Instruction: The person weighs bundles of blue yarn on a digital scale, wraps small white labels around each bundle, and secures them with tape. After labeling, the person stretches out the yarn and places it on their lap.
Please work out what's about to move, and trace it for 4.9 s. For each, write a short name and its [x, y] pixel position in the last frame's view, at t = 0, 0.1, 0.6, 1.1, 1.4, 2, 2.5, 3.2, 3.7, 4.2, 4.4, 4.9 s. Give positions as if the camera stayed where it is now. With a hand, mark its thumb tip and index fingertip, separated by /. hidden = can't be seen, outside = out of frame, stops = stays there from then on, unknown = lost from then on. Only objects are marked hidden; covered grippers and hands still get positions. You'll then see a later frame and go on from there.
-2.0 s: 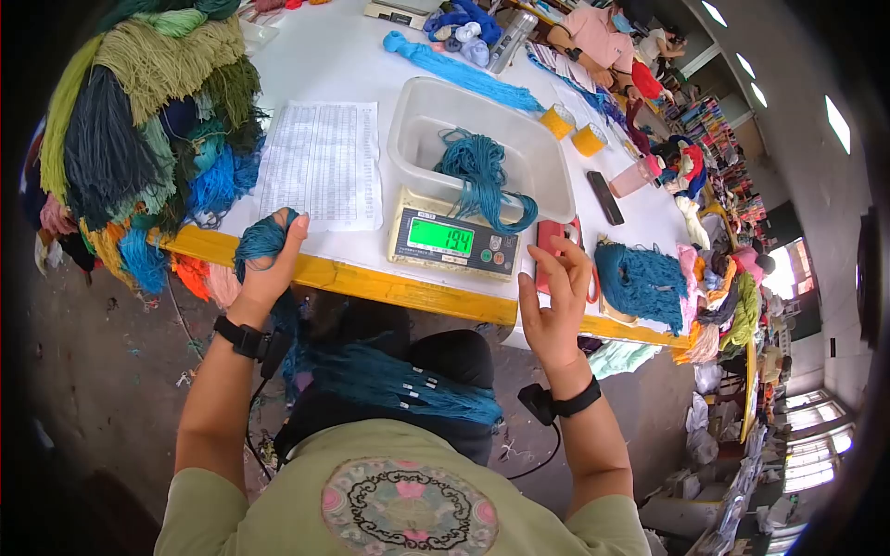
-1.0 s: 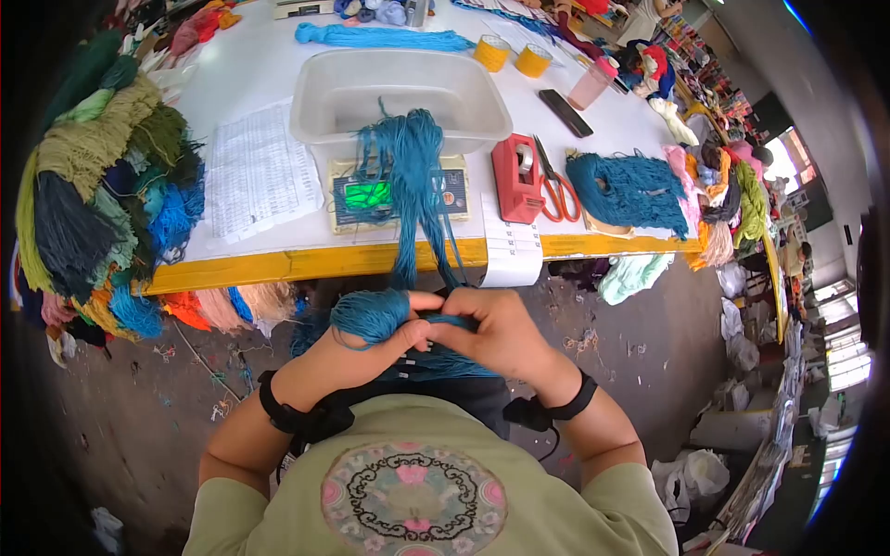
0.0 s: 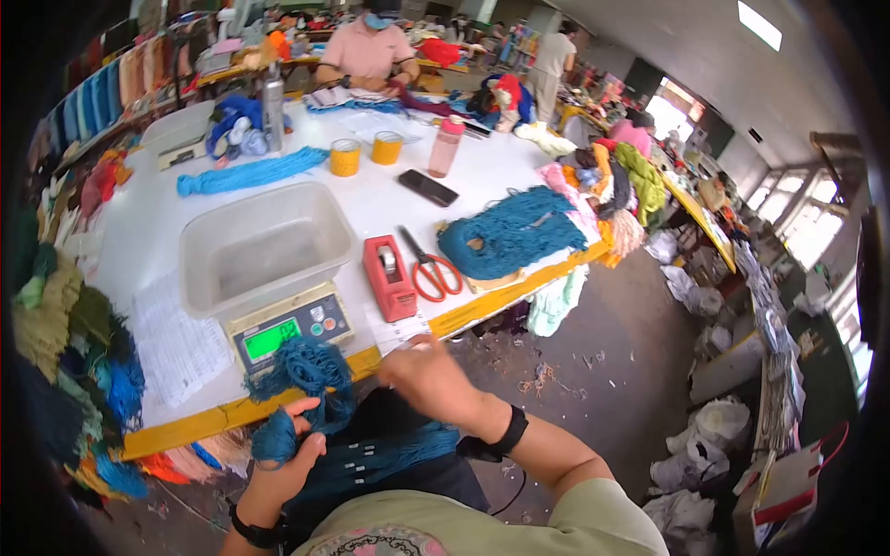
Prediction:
small teal yarn bundle: [313, 375] [314, 373] [310, 374] [306, 376] [291, 392] [299, 435] [322, 470] hidden hidden hidden hidden hidden
small teal yarn bundle: hidden hidden hidden hidden hidden hidden hidden hidden [290, 430] [310, 469] [449, 430] [346, 290]
teal yarn hank: [274, 438] [290, 444] [262, 454] [263, 451] [256, 449] [149, 457] [127, 462] [217, 425] [258, 458] [131, 494] [144, 523] [133, 469]
small white label: hidden hidden [306, 430] [320, 453] [300, 432] [274, 444] hidden hidden hidden hidden hidden hidden
left hand: [320, 441]/[313, 407] [339, 456]/[332, 413] [306, 449]/[278, 392] [305, 448]/[306, 449] [298, 446]/[301, 450] [166, 453]/[196, 453] [155, 460]/[154, 432] [260, 458]/[258, 418] [262, 490]/[279, 475] unknown
right hand: [393, 386]/[391, 381] [370, 436]/[362, 437] [317, 441]/[301, 412] [331, 451]/[312, 444] [311, 439]/[305, 418] [439, 378]/[429, 371] [428, 416]/[410, 410] [269, 434]/[267, 423] [308, 430]/[306, 428] [512, 365]/[519, 375] [549, 346]/[555, 352] outside

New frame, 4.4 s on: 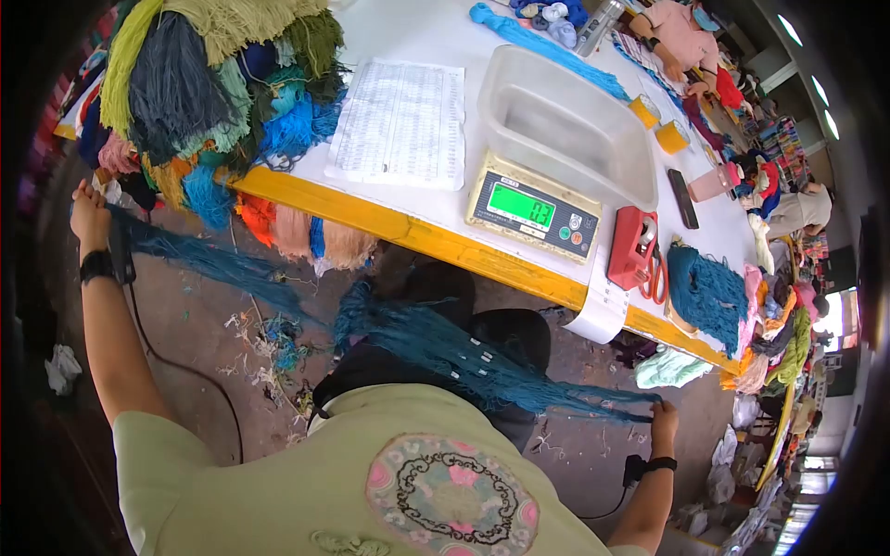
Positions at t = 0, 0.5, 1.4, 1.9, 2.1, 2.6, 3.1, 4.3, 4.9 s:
small teal yarn bundle: [535, 391] [692, 256] [583, 146] [587, 149] [588, 148] [571, 224] [548, 280] [529, 337] [519, 329]
teal yarn hank: [188, 252] [251, 206] [349, 179] [348, 183] [349, 184] [420, 243] [495, 310] [505, 325] [478, 315]
small white label: hidden hidden hidden hidden hidden hidden [603, 331] hidden [526, 315]
left hand: [81, 187]/[86, 176] [330, 138]/[347, 152] [395, 169]/[392, 178] [391, 172]/[391, 181] [389, 176]/[390, 184] [469, 299]/[501, 212] [516, 348]/[547, 324] [515, 370]/[546, 327] [510, 339]/[547, 294]

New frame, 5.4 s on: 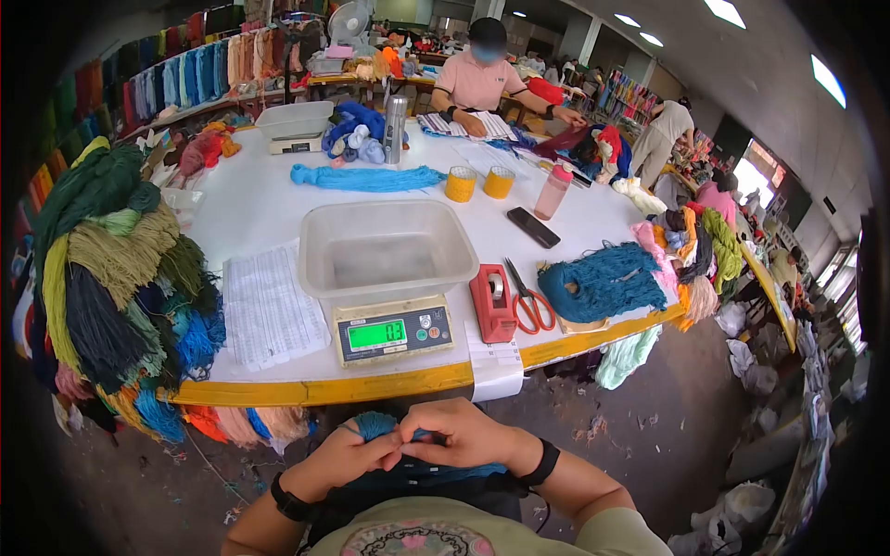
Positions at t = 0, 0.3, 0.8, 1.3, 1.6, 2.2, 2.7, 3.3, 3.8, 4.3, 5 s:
small teal yarn bundle: [421, 436] [419, 422] [391, 415] [395, 464] hidden hidden hidden hidden hidden hidden hidden
small teal yarn bundle: hidden hidden hidden hidden hidden [382, 398] [331, 435] [487, 457] [418, 240] [376, 265] [385, 267]
teal yarn hank: [373, 425] [359, 417] [256, 392] [168, 403] [309, 399] [342, 386] [220, 445] [144, 455] [226, 373] [231, 363] [345, 397]
small white label: [400, 417] [398, 419] [300, 412] hidden hidden hidden hidden hidden hidden hidden hidden
left hand: [399, 442]/[401, 454] [394, 422]/[398, 427] [282, 392]/[297, 401] [184, 398]/[193, 394] [256, 374]/[353, 355] [357, 409]/[366, 370] [141, 384]/[147, 374] [54, 398]/[56, 386] [251, 350]/[255, 350] [254, 353]/[256, 356] [348, 389]/[372, 373]
right hand: [413, 450]/[405, 436] [401, 435]/[402, 407] [491, 419]/[492, 414] [538, 423]/[525, 415] [343, 433]/[339, 403] [386, 395]/[383, 391] [508, 419]/[513, 430] [594, 401]/[598, 410] outside [408, 280]/[415, 273] [361, 409]/[358, 401]

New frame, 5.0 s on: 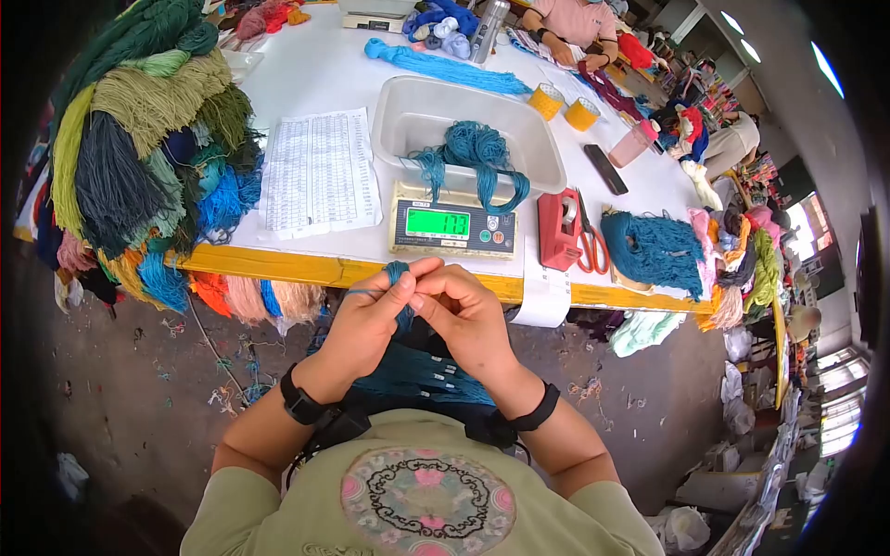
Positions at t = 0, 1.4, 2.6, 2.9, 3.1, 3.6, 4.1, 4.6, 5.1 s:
small teal yarn bundle: [473, 153] [473, 153] [473, 153] [473, 153] [473, 153] [482, 160] [466, 257] [462, 245] [458, 277]
teal yarn hank: [399, 285] [391, 282] [308, 371] [285, 376] [293, 370] [316, 328] [455, 348] [417, 322] [415, 318]
left hand: [410, 275]/[437, 264] [402, 280]/[418, 280] [289, 400]/[285, 412] [265, 404]/[266, 418] [279, 369]/[281, 383] [311, 330]/[332, 269] [473, 376]/[488, 350] [447, 346]/[460, 321] [445, 342]/[457, 315]
right hand: [413, 303]/[413, 292] [426, 294]/[428, 286] [598, 15]/[579, 38] [604, 49]/[594, 62] [510, 218]/[510, 209] [482, 244]/[486, 229] [477, 381]/[486, 383] [569, 293]/[573, 282] [570, 301]/[577, 296]

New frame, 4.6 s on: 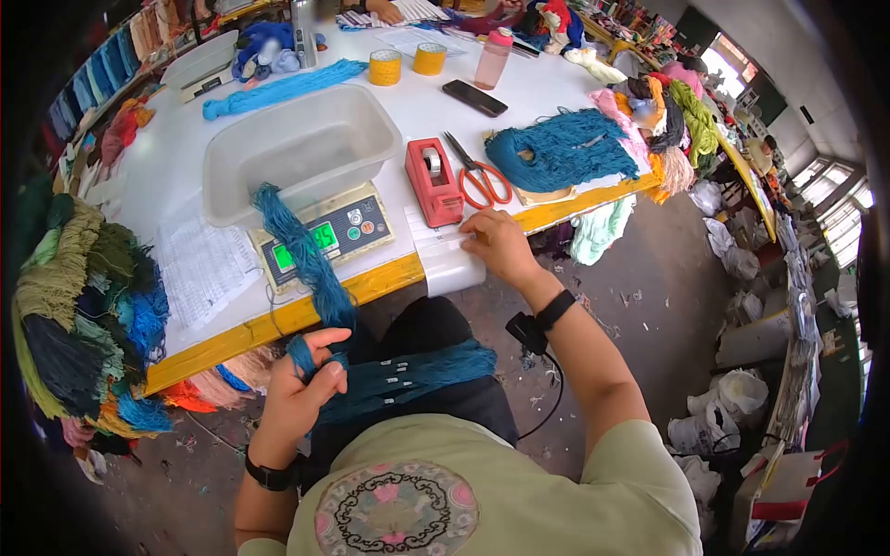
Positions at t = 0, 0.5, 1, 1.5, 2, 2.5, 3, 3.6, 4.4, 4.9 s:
small teal yarn bundle: [309, 264] [322, 295] [354, 388] [342, 365] [341, 355] [330, 344] [305, 370] [284, 420] hidden hidden
teal yarn hank: [302, 357] [298, 352] [307, 354] [284, 365] [291, 352] [306, 336] [174, 373] [207, 381] [281, 140] [288, 68]
small white label: hidden hidden [351, 367] [324, 338] [312, 362] [323, 338] [219, 395] hidden hidden hidden
left hand: [339, 366]/[344, 335] [338, 363]/[341, 331] [350, 370]/[338, 314] [316, 359]/[312, 337] [314, 359]/[323, 372] [310, 342]/[322, 345] [185, 380]/[214, 384] [218, 441]/[216, 353] [307, 389]/[311, 391] [288, 383]/[292, 385]
right hand: [471, 242]/[470, 229] [472, 251]/[476, 242] [355, 360]/[339, 347] [335, 353]/[321, 313] [329, 375]/[330, 359] [327, 354]/[324, 318] [466, 324]/[468, 317] [377, 353]/[353, 345] unknown

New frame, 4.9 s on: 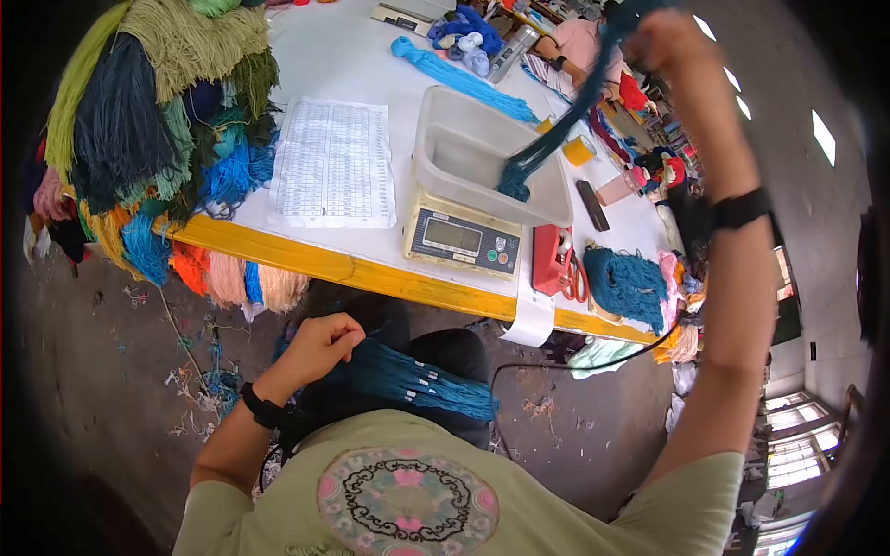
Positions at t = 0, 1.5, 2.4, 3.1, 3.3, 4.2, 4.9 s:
teal yarn hank: [570, 118] [496, 180] stops
large teal yarn skein: [626, 285] [627, 282] [723, 356] [517, 320] [469, 307] [382, 340] [272, 295]
left hand: [359, 336]/[358, 338] [447, 276]/[446, 277] [454, 281]/[452, 286] [542, 371]/[557, 339] [534, 359]/[555, 260] [444, 378]/[453, 346] [281, 296]/[342, 273]
right hand: [652, 39]/[641, 39] [611, 257]/[603, 258] [800, 305]/[781, 315] [570, 361]/[567, 318] [522, 383]/[522, 331] [444, 357]/[445, 341] [568, 383]/[571, 372]

